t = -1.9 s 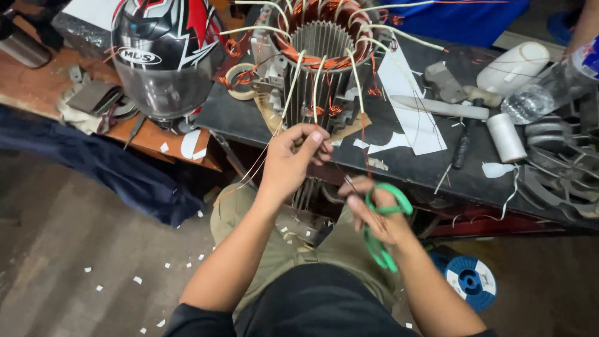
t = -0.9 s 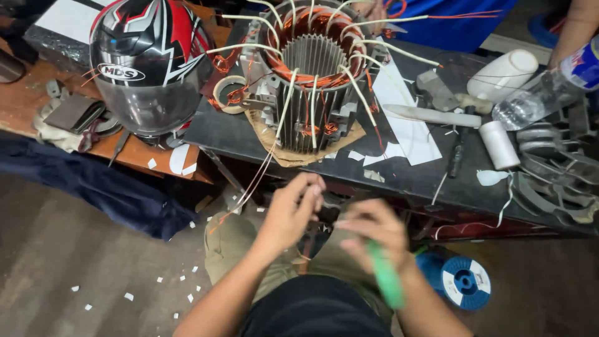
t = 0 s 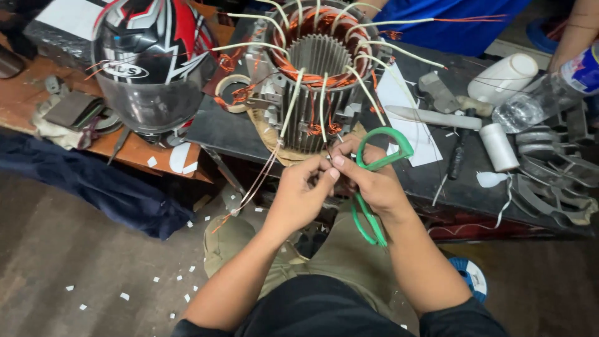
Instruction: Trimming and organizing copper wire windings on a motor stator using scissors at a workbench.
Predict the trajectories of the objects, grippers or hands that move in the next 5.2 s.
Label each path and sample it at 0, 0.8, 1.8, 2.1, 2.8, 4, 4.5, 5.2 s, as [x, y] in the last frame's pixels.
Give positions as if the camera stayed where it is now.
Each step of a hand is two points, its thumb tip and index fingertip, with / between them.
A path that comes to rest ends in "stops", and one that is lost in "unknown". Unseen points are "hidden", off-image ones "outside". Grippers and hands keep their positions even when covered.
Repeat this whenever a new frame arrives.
green-handled scissors: [371, 178] [357, 184] [374, 238] [363, 241] [371, 230] stops
copper wire lead with cream sleeve: [329, 161] [323, 180] [301, 190] [303, 196] stops
left hand: [332, 169]/[335, 176] [320, 160]/[327, 177] [296, 251]/[290, 259] [252, 262]/[240, 244] [245, 249]/[225, 234] [244, 248]/[224, 234] [244, 248]/[224, 234] [243, 249]/[219, 238]
right hand: [334, 155]/[332, 159] [339, 164]/[340, 168] [363, 232]/[356, 221] [374, 245]/[364, 218] [375, 229]/[371, 206] stops

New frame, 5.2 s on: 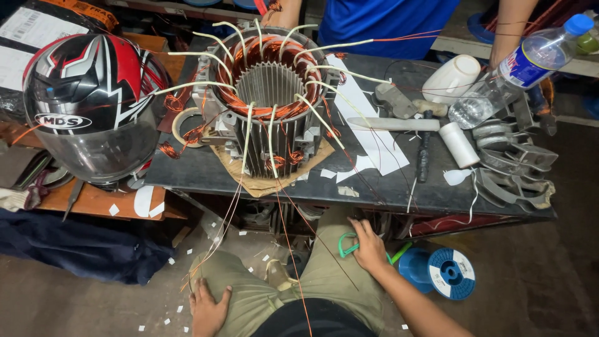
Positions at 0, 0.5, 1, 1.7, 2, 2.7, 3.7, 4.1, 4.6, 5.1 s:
green-handled scissors: [353, 242] [353, 242] [353, 243] [401, 307] [396, 285] [337, 219] [338, 277] [345, 253] [330, 206] [336, 264]
copper wire lead with cream sleeve: [283, 223] [283, 223] [283, 223] [296, 231] [296, 210] [296, 199] [290, 211] [295, 214] stops
left hand: [229, 286]/[202, 278] [230, 287]/[204, 279] [228, 286]/[200, 279] [264, 235]/[281, 216] [287, 208]/[298, 203] [287, 248]/[297, 240] [276, 289]/[283, 278] [279, 300]/[286, 283] [278, 306]/[276, 282] [273, 298]/[273, 284]
right hand: [358, 240]/[349, 218] [358, 240]/[349, 218] [357, 240]/[349, 218] [369, 311]/[367, 315] [336, 259]/[346, 265] [297, 216]/[298, 207] [304, 281]/[300, 265] [312, 255]/[308, 247] [312, 204]/[297, 203] [319, 263]/[299, 261]

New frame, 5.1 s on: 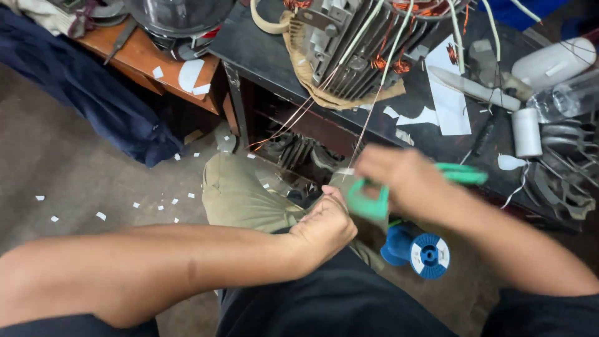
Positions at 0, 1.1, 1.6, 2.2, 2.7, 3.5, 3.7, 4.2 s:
green-handled scissors: [398, 185] [400, 171] [423, 146] [420, 150] [456, 175] [427, 121] [399, 196] [431, 134]
copper wire lead with cream sleeve: [365, 131] [353, 129] [346, 132] [353, 121] [377, 126] [370, 119] [373, 116] [368, 124]
left hand: [327, 195]/[326, 185] [312, 214]/[313, 198] [312, 198]/[316, 191] [318, 181]/[329, 185] [342, 210]/[347, 212] [336, 199]/[344, 200] [336, 204]/[341, 203] [337, 208]/[341, 208]
right hand: [377, 181]/[363, 171] [367, 161]/[364, 154] [389, 135]/[393, 117] [389, 137]/[385, 132] [427, 128]/[429, 127] [393, 126]/[389, 128] [372, 166]/[377, 172] [397, 138]/[400, 143]

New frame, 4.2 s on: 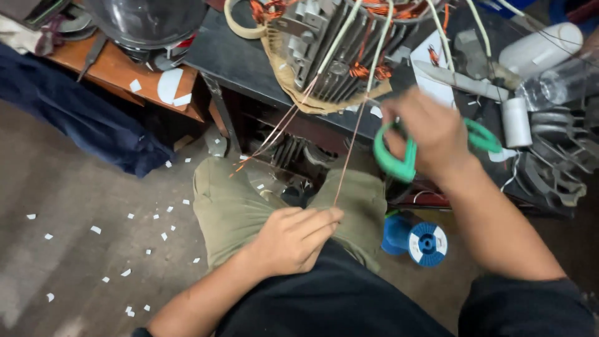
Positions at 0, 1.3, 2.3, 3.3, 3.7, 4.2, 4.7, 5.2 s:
green-handled scissors: [419, 142] [402, 143] [430, 90] [480, 157] [462, 165] [425, 173] [429, 151] [417, 191]
copper wire lead with cream sleeve: [354, 140] [345, 141] [342, 128] [343, 130] [364, 140] stops
left hand: [326, 230]/[331, 229] [318, 225]/[322, 215] [305, 225]/[309, 222] [318, 199]/[344, 207] [332, 232]/[339, 217] [333, 229]/[326, 225] stops
right hand: [386, 147]/[389, 153] [379, 136]/[368, 134] [412, 88]/[412, 92] [441, 128]/[439, 126] [413, 126]/[412, 123] [381, 160]/[381, 157] [381, 144]/[392, 144] [371, 197]/[376, 195]

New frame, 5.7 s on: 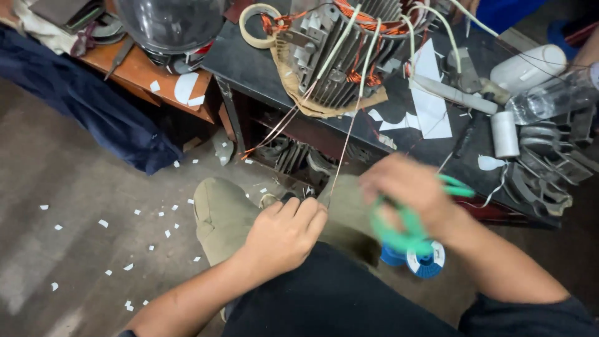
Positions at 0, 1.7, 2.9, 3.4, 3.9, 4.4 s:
green-handled scissors: [412, 211] [359, 185] [379, 162] [413, 180] [412, 153] [394, 202]
copper wire lead with cream sleeve: [347, 140] [337, 132] [331, 123] [369, 133] [359, 141] [353, 137]
left hand: [317, 220]/[318, 213] [300, 221]/[305, 214] [304, 206]/[307, 210] [356, 225]/[369, 214] [339, 225]/[336, 217] [327, 222]/[324, 217]
right hand: [368, 201]/[364, 187] [347, 156]/[351, 161] [354, 150]/[356, 135] [382, 167]/[387, 150] [377, 149]/[373, 154] [361, 180]/[366, 191]

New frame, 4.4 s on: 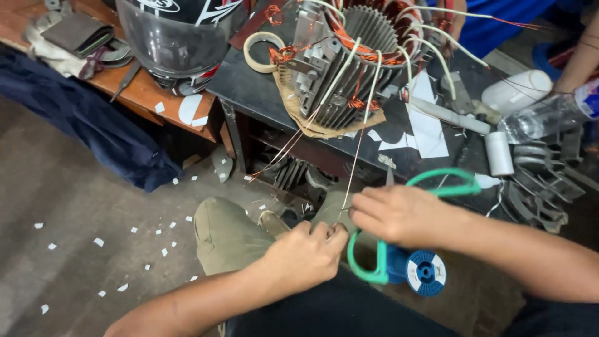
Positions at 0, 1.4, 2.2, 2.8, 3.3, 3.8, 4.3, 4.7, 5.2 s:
green-handled scissors: [398, 220] [392, 179] [398, 180] [387, 190] [389, 197] [402, 203] [408, 200] [406, 201] [404, 211]
copper wire lead with cream sleeve: [357, 157] [344, 158] [347, 162] [331, 153] [338, 159] [308, 132] [345, 143] [345, 143] [373, 159]
left hand: [333, 241]/[330, 235] [324, 238]/[320, 234] [328, 234]/[333, 229] [274, 198]/[284, 185] [320, 229]/[329, 245] [268, 173]/[257, 150] [284, 198]/[324, 196] [282, 200]/[311, 195] [372, 236]/[373, 228]
right hand: [365, 199]/[371, 210] [368, 170]/[365, 170] [379, 178]/[374, 167] [374, 186]/[368, 177] [372, 184]/[369, 175] [376, 187]/[370, 178] [382, 187]/[378, 178] [379, 187]/[376, 179] [382, 197]/[380, 189]

